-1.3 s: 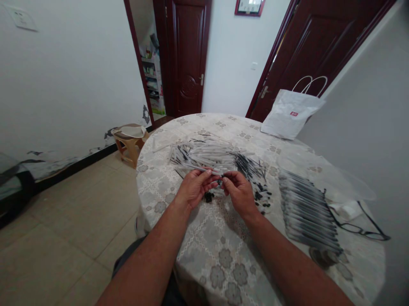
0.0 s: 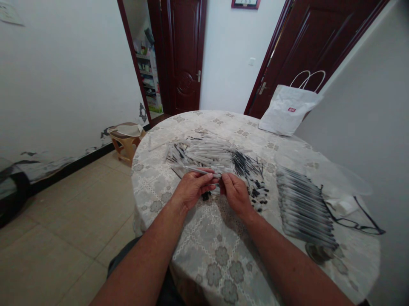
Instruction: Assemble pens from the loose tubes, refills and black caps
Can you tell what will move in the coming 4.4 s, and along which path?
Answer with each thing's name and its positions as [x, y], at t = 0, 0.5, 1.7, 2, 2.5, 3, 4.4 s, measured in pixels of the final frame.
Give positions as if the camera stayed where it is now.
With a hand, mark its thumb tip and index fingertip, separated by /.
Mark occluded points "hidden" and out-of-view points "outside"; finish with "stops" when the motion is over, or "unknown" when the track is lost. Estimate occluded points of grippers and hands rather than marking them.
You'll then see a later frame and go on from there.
translucent pen tube: [207, 173] [204, 173] [210, 174] [210, 175] [212, 176] [231, 177] [237, 187]
left hand: [214, 175]/[212, 172] [214, 176]/[213, 174] [216, 176]/[214, 173] [216, 177]/[215, 174] [215, 180]/[215, 178] [210, 189]/[211, 186] [199, 168]/[200, 165]
right hand: [223, 176]/[221, 185] [224, 179]/[221, 186] [224, 180]/[222, 184] [224, 180]/[222, 188] [221, 182]/[219, 179] [230, 175]/[230, 172] [236, 187]/[235, 182]

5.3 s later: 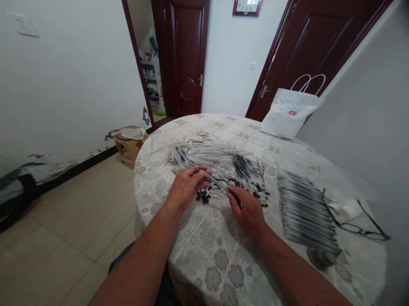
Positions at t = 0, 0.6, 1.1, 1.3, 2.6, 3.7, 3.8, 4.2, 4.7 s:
translucent pen tube: [227, 190] [229, 189] [303, 188] [309, 190] hidden hidden hidden hidden hidden
clear pen cap: [210, 178] [220, 180] hidden hidden hidden hidden hidden hidden hidden
translucent pen tube: hidden hidden hidden hidden [188, 174] [183, 171] [183, 167] [191, 168] [199, 174]
thin black pen refill: hidden hidden hidden hidden [248, 184] [225, 188] [222, 191] [225, 187] [220, 188]
left hand: [206, 171]/[207, 169] [217, 175]/[216, 172] [217, 179]/[214, 178] [213, 176]/[211, 175] [189, 179]/[191, 176] [192, 170]/[182, 169] [191, 166]/[183, 162] [197, 167]/[192, 166] [209, 174]/[204, 173]
right hand: [229, 196]/[224, 189] [229, 191]/[226, 192] [291, 187]/[289, 187] [307, 191]/[304, 191] [248, 189]/[253, 192] [229, 193]/[226, 191] [225, 195]/[223, 194] [227, 193]/[224, 192] [226, 193]/[222, 191]

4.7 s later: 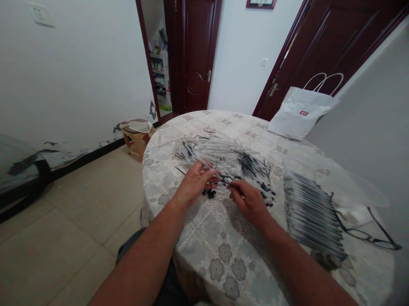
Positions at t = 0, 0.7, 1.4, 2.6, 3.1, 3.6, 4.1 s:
translucent pen tube: [207, 169] [206, 170] [201, 166] [218, 174] stops
small black pen tip cap: hidden hidden [217, 191] [232, 180] [230, 180] [231, 181] [235, 182]
left hand: [217, 170]/[211, 168] [214, 166]/[213, 170] [206, 161]/[204, 164] [224, 173]/[219, 171] [224, 173]/[219, 171] [225, 174]/[220, 171] [227, 177]/[224, 175]
right hand: [232, 190]/[229, 187] [232, 188]/[230, 189] [220, 194]/[218, 194] [233, 183]/[234, 181] [233, 183]/[234, 181] [234, 185]/[234, 181] [239, 182]/[234, 188]

